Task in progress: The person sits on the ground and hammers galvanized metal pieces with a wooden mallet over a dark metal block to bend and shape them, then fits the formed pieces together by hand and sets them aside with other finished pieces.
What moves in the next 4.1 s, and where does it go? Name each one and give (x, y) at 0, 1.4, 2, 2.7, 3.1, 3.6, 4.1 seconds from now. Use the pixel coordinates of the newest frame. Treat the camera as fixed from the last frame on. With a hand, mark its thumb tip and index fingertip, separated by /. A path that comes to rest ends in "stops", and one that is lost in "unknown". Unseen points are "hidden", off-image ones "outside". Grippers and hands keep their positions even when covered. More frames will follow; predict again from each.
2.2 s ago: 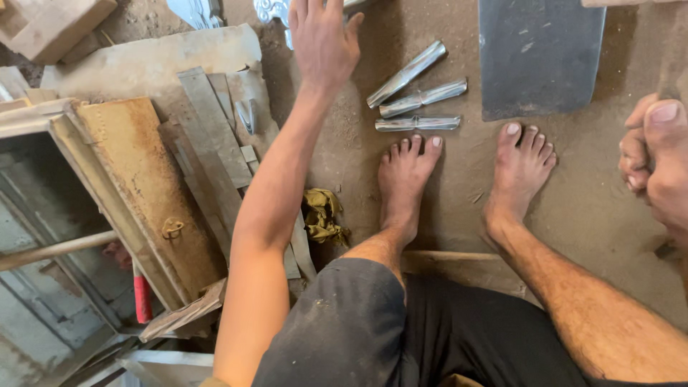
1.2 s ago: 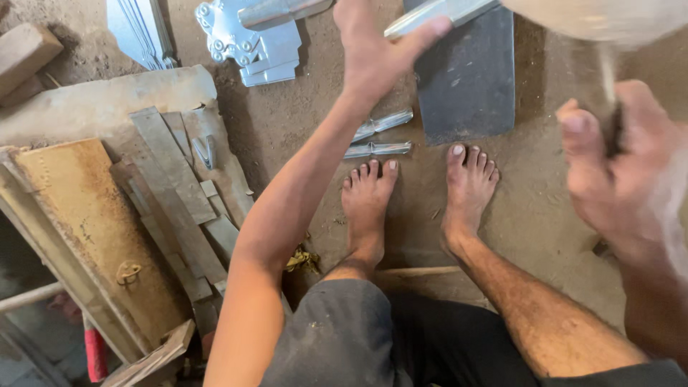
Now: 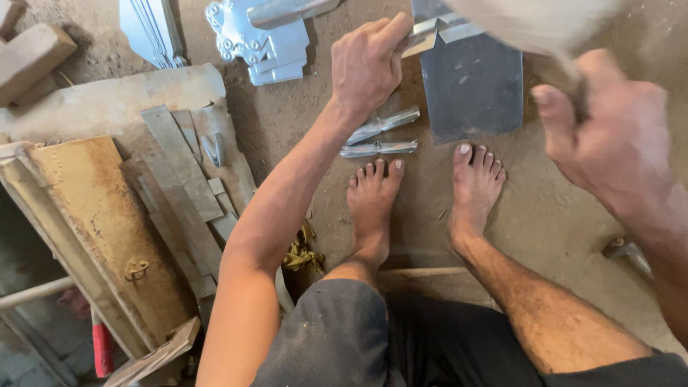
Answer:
wooden mallet: (543, 32) (621, 34) (568, 30) (507, 26) (566, 47) (530, 57) (561, 55)
folded galvanized metal piece: (439, 31) (426, 27) (423, 46) (423, 44) (423, 39) stops
left hand: (398, 43)/(399, 34) (401, 43)/(398, 60) (398, 58)/(388, 85) (399, 50)/(386, 77) (399, 45)/(384, 72) (399, 42)/(379, 53) (396, 38)/(396, 31)
right hand: (541, 96)/(574, 89) (584, 95)/(601, 123) (553, 101)/(577, 115) (542, 103)/(570, 118) (529, 97)/(564, 116) (540, 125)/(569, 122) (548, 99)/(575, 109)

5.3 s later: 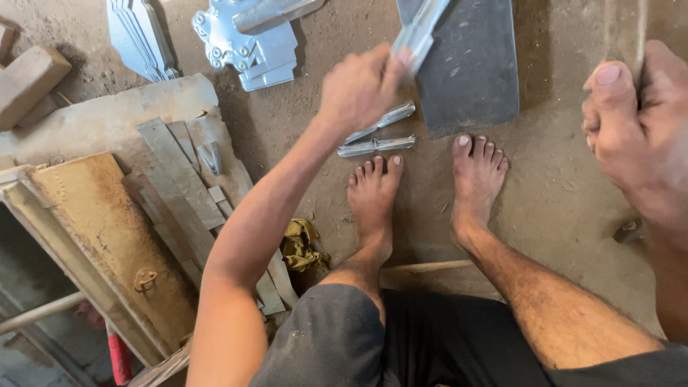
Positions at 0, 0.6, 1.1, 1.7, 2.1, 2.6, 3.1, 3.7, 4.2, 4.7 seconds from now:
wooden mallet: (626, 27) (624, 20) (553, 24) (528, 31) (581, 38) (543, 30) (568, 32) (596, 35) (570, 52) (595, 53)
folded galvanized metal piece: (419, 32) (413, 18) (405, 19) (396, 21) (389, 23) (407, 19) (407, 26) (411, 31) (414, 31) (404, 33)
left hand: (403, 54)/(385, 73) (394, 39)/(394, 10) (380, 32)/(387, 13) (379, 25)/(388, 9) (375, 32)/(378, 18) (407, 28)/(395, 31) (397, 42)/(387, 39) (401, 49)/(396, 43) (387, 43)/(393, 28) (380, 46)/(388, 30)
right hand: (612, 72)/(602, 100) (604, 60)/(597, 80) (540, 57)/(570, 47) (525, 69)/(565, 70) (537, 70)/(571, 71) (531, 74)/(573, 74) (551, 73)/(587, 87) (556, 74)/(587, 79) (557, 95)/(577, 85) (514, 113)/(533, 111)

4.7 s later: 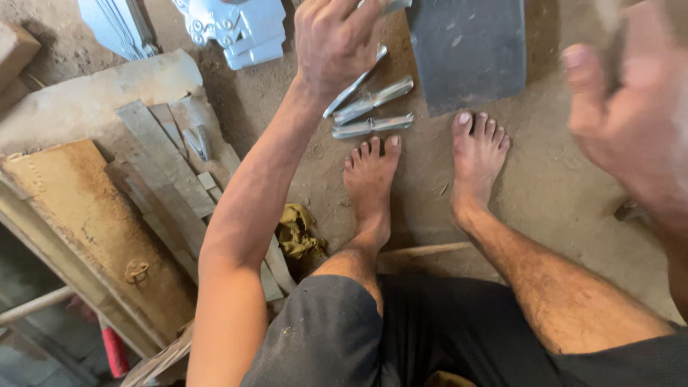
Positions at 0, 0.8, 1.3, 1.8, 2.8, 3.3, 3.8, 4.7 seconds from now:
wooden mallet: (604, 22) outside outside outside hidden hidden (624, 50) (626, 9)
folded galvanized metal piece: (400, 4) (386, 18) (389, 20) (413, 23) (336, 54) (340, 62) (330, 72) (330, 72)
left hand: (375, 19)/(383, 1) outside (413, 22)/outside (433, 15)/outside (348, 70)/(348, 35) (325, 82)/(332, 48) (298, 1)/outside unknown
right hand: (516, 90)/(536, 87) (561, 59)/(548, 81) (551, 65)/(546, 87) (484, 43)/(525, 50) unknown

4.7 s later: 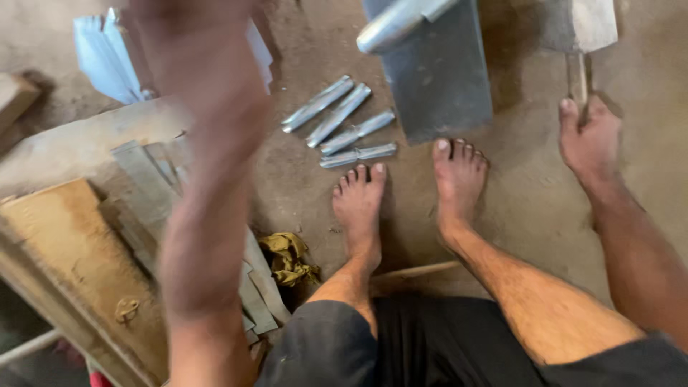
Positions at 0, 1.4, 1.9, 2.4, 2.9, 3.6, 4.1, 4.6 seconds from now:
wooden mallet: (578, 41) hidden hidden hidden hidden outside (456, 11) (528, 20)
folded galvanized metal piece: hidden hidden hidden hidden hidden (409, 2) (393, 32) (411, 56)
right hand: (513, 111)/(522, 121) (556, 111)/(562, 112) (557, 116)/(563, 117) (558, 111)/(565, 111) (558, 102)/(566, 100) (534, 96)/(540, 113) (485, 102)/(504, 104) (522, 120)/(529, 132)

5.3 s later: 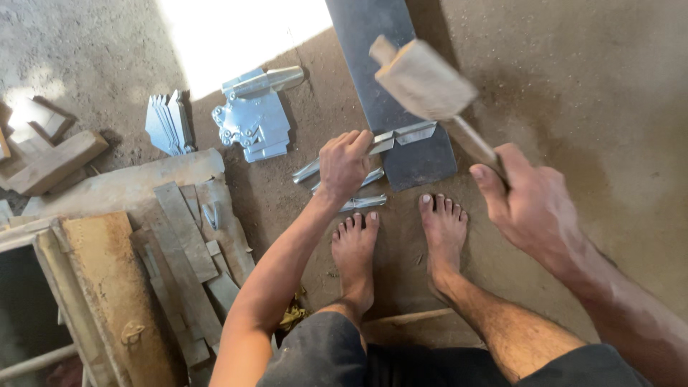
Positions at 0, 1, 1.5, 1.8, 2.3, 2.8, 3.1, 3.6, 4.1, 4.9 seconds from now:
wooden mallet: (439, 99) (447, 120) (421, 129) (449, 117) (450, 143) (465, 129) (433, 147) (432, 139) (448, 112) (459, 100)
folded galvanized metal piece: (393, 138) (379, 132) (379, 131) (379, 130) (380, 141) (388, 132) (375, 145) (378, 139) (382, 133) (380, 131)
left hand: (366, 148)/(366, 144) (354, 138)/(352, 136) (357, 138)/(352, 139) (362, 134)/(354, 141) (368, 146)/(365, 163) (373, 134)/(366, 154) (368, 144)/(361, 164) (372, 140)/(364, 160) (360, 139)/(350, 144) (355, 137)/(347, 142)
right hand: (469, 170)/(489, 170) (476, 176)/(494, 177) (463, 178)/(484, 178) (473, 176)/(491, 180) (466, 183)/(481, 175) (469, 181)/(486, 176) (462, 184)/(481, 182) (461, 182)/(480, 182) (486, 195)/(504, 183) (475, 174)/(496, 179)

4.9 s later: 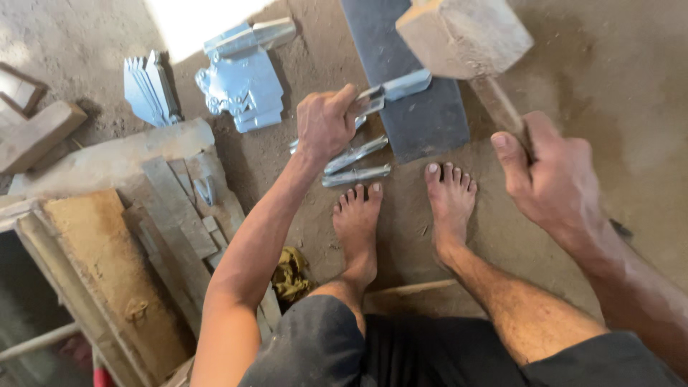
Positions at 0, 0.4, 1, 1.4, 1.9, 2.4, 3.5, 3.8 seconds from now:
wooden mallet: (473, 56) (481, 59) (498, 54) (444, 51) (431, 79) (424, 90) (504, 74) (453, 92)
left hand: (356, 101)/(347, 107) (375, 112)/(363, 119) (387, 109)/(378, 86) (371, 113)/(375, 91) (365, 114)/(371, 93) (365, 109)/(372, 88) (373, 115)/(372, 108) (383, 106)/(382, 101)
right hand: (488, 141)/(510, 146) (496, 148)/(522, 157) (519, 157)/(542, 171) (475, 133)/(497, 139) (478, 144)/(507, 147) (472, 148)/(498, 146) (492, 140)/(516, 144) (479, 150)/(504, 151)

